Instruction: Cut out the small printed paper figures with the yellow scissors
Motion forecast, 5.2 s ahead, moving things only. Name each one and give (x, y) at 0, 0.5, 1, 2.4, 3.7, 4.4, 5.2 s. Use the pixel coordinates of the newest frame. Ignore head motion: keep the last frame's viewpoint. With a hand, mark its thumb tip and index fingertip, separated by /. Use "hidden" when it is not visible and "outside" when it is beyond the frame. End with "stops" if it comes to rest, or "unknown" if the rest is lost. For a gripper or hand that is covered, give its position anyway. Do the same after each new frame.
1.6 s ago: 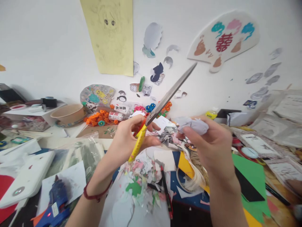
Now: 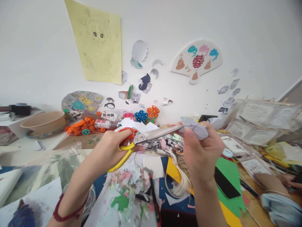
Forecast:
yellow and red handled scissors: (141, 137) (138, 137) (125, 123) (136, 130) (148, 137) (150, 137) (151, 138)
small printed paper figure: (194, 128) (196, 128) (177, 133) (184, 122) (178, 127) (178, 127) (180, 126)
left hand: (142, 144)/(123, 147) (138, 144)/(121, 148) (132, 131)/(131, 127) (141, 139)/(133, 132) (154, 145)/(141, 140) (154, 146)/(142, 140) (155, 147)/(144, 142)
right hand: (186, 127)/(190, 136) (187, 128)/(190, 132) (168, 136)/(170, 140) (172, 129)/(172, 126) (165, 135)/(167, 128) stops

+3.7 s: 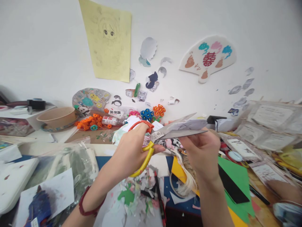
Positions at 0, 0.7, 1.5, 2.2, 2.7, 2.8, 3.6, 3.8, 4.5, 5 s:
small printed paper figure: (189, 125) (189, 126) (192, 125) (192, 125) (192, 124) (192, 124) (195, 123) (195, 122) stops
left hand: (163, 143)/(150, 137) (163, 144)/(151, 138) (164, 145)/(153, 139) (165, 144)/(152, 139) (164, 145)/(151, 141) (164, 145)/(152, 140) (163, 144)/(153, 142) (163, 143)/(153, 143) stops

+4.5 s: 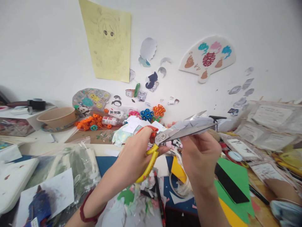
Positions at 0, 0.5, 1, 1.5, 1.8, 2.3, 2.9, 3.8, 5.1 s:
small printed paper figure: (196, 123) (196, 123) (194, 125) (197, 128) (198, 128) (200, 128) (201, 128) (201, 126) (203, 128)
left hand: (163, 144)/(151, 145) (162, 144)/(152, 145) (154, 148)/(149, 140) (153, 150)/(148, 142) (155, 149)/(147, 142) (154, 150)/(145, 144) (157, 151)/(144, 145) (156, 150)/(144, 147) (152, 150)/(145, 143)
right hand: (177, 133)/(180, 127) (177, 133)/(181, 127) (179, 136)/(184, 130) (184, 138)/(187, 132) (185, 138)/(189, 131) (187, 139)/(192, 130) stops

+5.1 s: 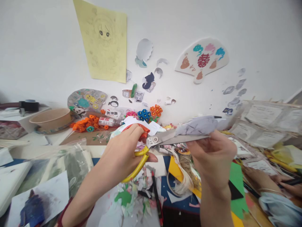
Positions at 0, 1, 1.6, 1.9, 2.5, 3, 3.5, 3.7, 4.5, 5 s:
small printed paper figure: (197, 127) (193, 127) (194, 129) (195, 129) (197, 126) (196, 121) (194, 118) (193, 118) (187, 123) (187, 123)
left hand: (149, 150)/(142, 143) (150, 149)/(144, 146) (150, 151)/(144, 148) (149, 152)/(143, 148) (148, 150)/(148, 143) (150, 147)/(146, 142) (153, 147)/(147, 144) (151, 146)/(146, 140) (154, 146)/(146, 141) (154, 146)/(146, 142)
right hand: (182, 138)/(188, 129) (180, 138)/(184, 132) (181, 140)/(184, 132) (182, 141)/(186, 133) (183, 137)/(188, 131) (182, 132)/(184, 124) (183, 126)/(181, 125) (184, 124)/(181, 127) (173, 134)/(175, 126) (172, 134)/(173, 126)

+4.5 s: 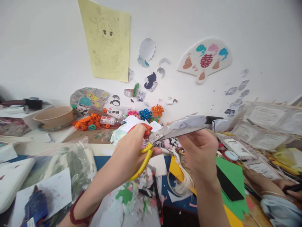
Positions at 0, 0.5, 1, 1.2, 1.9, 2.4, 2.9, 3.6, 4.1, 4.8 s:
yellow and red handled scissors: (157, 137) (157, 137) (156, 138) (156, 137) (157, 137) (157, 136) (155, 137) (142, 131) (140, 130) (135, 129)
small printed paper figure: (190, 122) (189, 123) (190, 124) (190, 123) (190, 125) (190, 124) (191, 122) (194, 128) (175, 143) (167, 143)
left hand: (156, 145)/(148, 140) (156, 145)/(148, 141) (155, 147)/(146, 144) (156, 147)/(147, 144) (156, 146)/(150, 140) (156, 145)/(147, 140) (155, 145)/(147, 139) (149, 139)/(138, 140) (170, 150)/(158, 159) (161, 153)/(148, 154)
right hand: (175, 133)/(178, 125) (174, 133)/(176, 126) (176, 134)/(177, 126) (176, 134)/(176, 126) (175, 135)/(177, 128) (175, 134)/(177, 128) (178, 132)/(181, 126) (187, 131)/(189, 139) (172, 148)/(181, 166) (161, 160)/(163, 155)

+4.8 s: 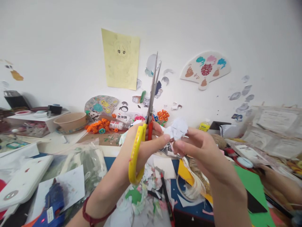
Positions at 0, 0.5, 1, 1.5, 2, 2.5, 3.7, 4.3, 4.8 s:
yellow and red handled scissors: (149, 117) (148, 119) (148, 117) (149, 118) (149, 117) (147, 116) (146, 124) (153, 128) (147, 117)
small printed paper figure: (176, 129) (175, 136) (178, 138) (180, 145) (180, 143) (183, 143) (209, 121) (180, 167) (168, 186)
left hand: (172, 136)/(160, 138) (173, 135)/(159, 144) (171, 129)/(163, 144) (177, 139)/(166, 136) (179, 140)/(166, 135) (175, 138)/(162, 134) (151, 137)/(143, 127) (160, 137)/(147, 133) (152, 127)/(142, 122)
right hand: (172, 144)/(173, 142) (176, 139)/(178, 127) (184, 135)/(186, 134) (179, 139)/(182, 136) (175, 142)/(178, 142) (175, 145)/(175, 136) (209, 123)/(219, 109) (195, 127)/(203, 112) (174, 187)/(166, 174)

